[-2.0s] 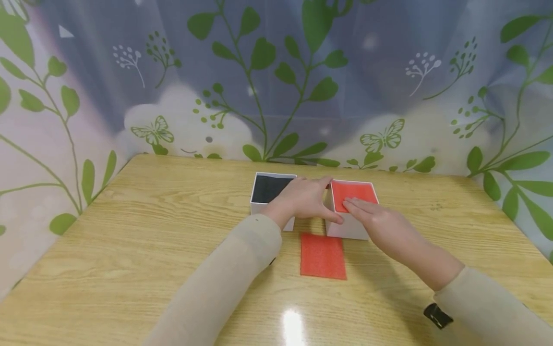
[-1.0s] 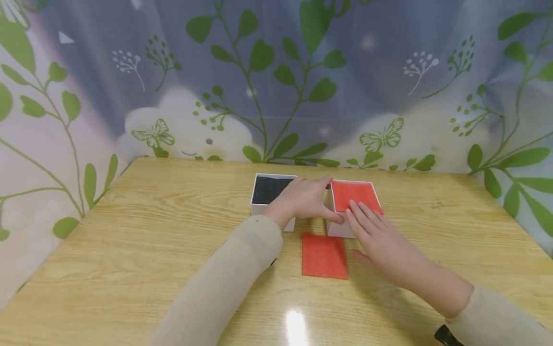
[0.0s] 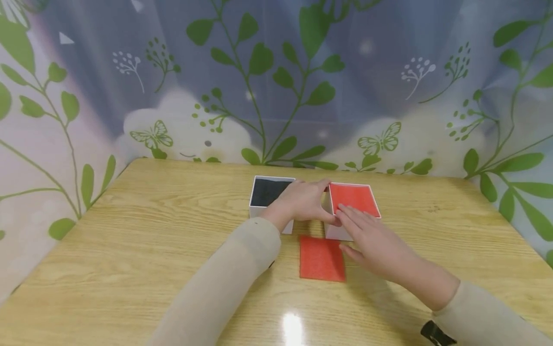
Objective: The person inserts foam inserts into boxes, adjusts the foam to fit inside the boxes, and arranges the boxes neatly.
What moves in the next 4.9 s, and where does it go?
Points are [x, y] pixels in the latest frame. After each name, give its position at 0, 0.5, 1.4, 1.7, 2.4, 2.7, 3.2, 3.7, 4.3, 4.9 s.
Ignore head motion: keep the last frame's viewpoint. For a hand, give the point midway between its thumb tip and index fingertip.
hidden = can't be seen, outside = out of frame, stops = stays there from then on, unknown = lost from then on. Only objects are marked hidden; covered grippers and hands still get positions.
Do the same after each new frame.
right hand: [336, 227] [334, 223] [362, 222] [363, 221] [355, 221] [347, 218] [329, 209] [327, 206] [328, 210] [333, 218]

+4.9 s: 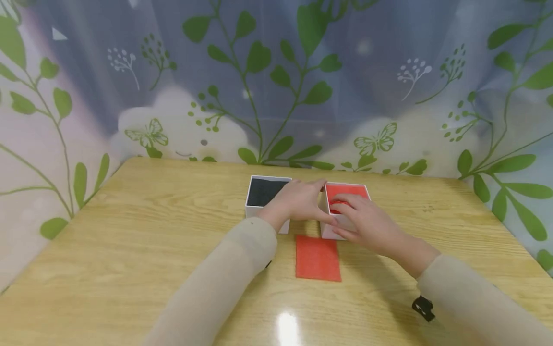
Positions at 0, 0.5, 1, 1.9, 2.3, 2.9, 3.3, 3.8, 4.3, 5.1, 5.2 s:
right hand: [330, 218] [334, 221] [353, 218] [357, 211] [352, 197] [352, 196] [351, 195] [347, 194] [360, 213] [353, 218] [353, 218]

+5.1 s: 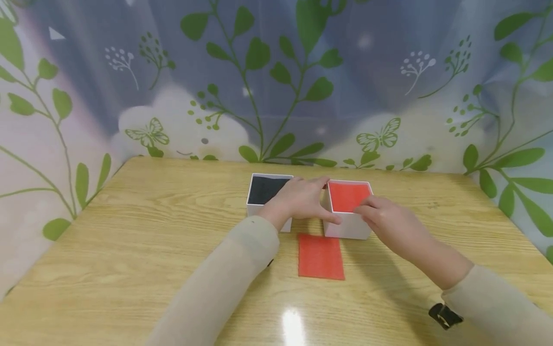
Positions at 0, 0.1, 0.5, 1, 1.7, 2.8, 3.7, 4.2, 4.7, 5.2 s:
red square foam sheet: [321, 257] [321, 257] [321, 257] [321, 257] [320, 257] [335, 272] [360, 225] [355, 211] [354, 203] [353, 199]
right hand: [355, 216] [356, 216] [355, 216] [334, 238] [308, 258] [324, 267] [349, 229] [352, 225] [351, 216] [349, 211]

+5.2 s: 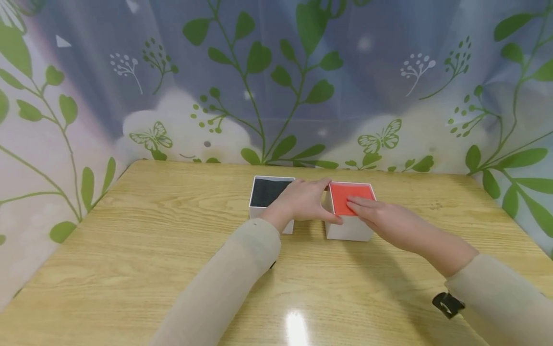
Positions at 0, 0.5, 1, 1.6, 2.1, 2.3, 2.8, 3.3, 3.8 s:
right hand: [350, 212] [348, 213] [345, 229] [341, 225] [339, 222] [351, 218] [361, 216] [342, 211] [332, 207]

